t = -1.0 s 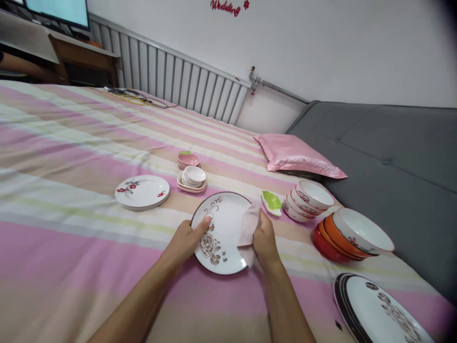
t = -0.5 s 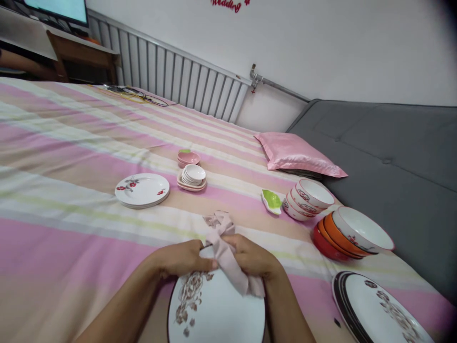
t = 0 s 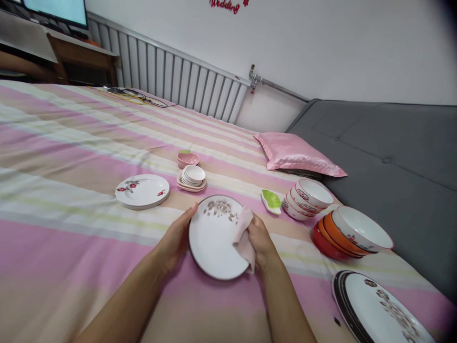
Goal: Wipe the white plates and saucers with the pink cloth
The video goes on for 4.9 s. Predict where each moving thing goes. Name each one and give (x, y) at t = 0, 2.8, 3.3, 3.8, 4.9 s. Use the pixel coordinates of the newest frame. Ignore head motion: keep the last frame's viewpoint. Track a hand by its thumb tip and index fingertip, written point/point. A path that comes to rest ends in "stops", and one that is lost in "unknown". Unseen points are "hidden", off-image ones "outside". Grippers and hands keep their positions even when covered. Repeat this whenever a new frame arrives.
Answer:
white plate with dark rim and brown flowers: (221, 237) (219, 256) (219, 256) (219, 252) (218, 235)
pink cloth: (244, 238) (237, 241) (236, 240) (238, 243) (235, 231)
right hand: (237, 218)/(236, 209) (228, 224)/(224, 216) (228, 224)/(224, 215) (231, 221)/(227, 216) (236, 215)/(237, 211)

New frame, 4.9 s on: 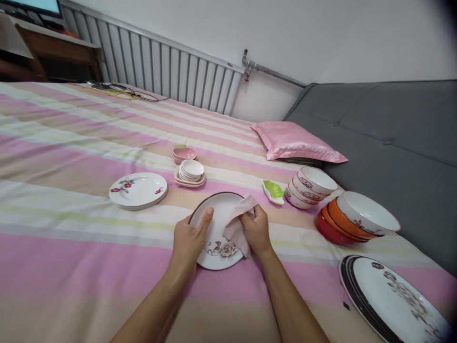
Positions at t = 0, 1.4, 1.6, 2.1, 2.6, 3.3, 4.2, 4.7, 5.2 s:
white plate with dark rim and brown flowers: (221, 231) (220, 230) (226, 234) (230, 248) (219, 230) (199, 213) (188, 207) stops
pink cloth: (239, 225) hidden (220, 202) (219, 194) (216, 186) (222, 248) (208, 262) (233, 234) (228, 254)
left hand: (213, 208)/(209, 219) (193, 206)/(206, 213) (202, 208)/(215, 221) (214, 214)/(212, 241) (192, 206)/(197, 232) (158, 206)/(176, 209) (143, 208)/(157, 207) (146, 206)/(155, 207) (148, 205)/(159, 206)

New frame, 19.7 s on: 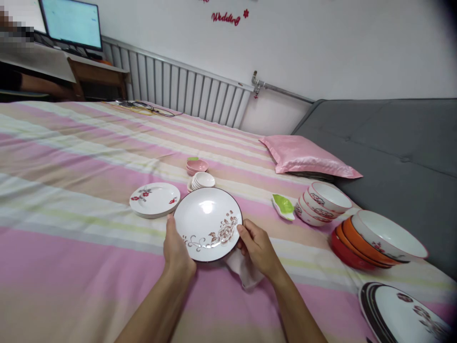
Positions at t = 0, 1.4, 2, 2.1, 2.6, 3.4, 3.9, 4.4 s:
white plate with dark rim and brown flowers: (208, 224) (208, 224) (208, 225) (208, 225) (212, 225) (291, 264) outside hidden
left hand: (173, 214)/(184, 210) (172, 214)/(184, 211) (172, 214)/(184, 211) (173, 214)/(184, 210) (177, 213)/(188, 208) (212, 231)/(217, 239) outside/(182, 332) outside
right hand: (238, 225)/(242, 239) (239, 226)/(242, 239) (239, 225)/(242, 239) (239, 225)/(242, 239) (237, 226)/(236, 237) (335, 295)/(335, 309) outside unknown

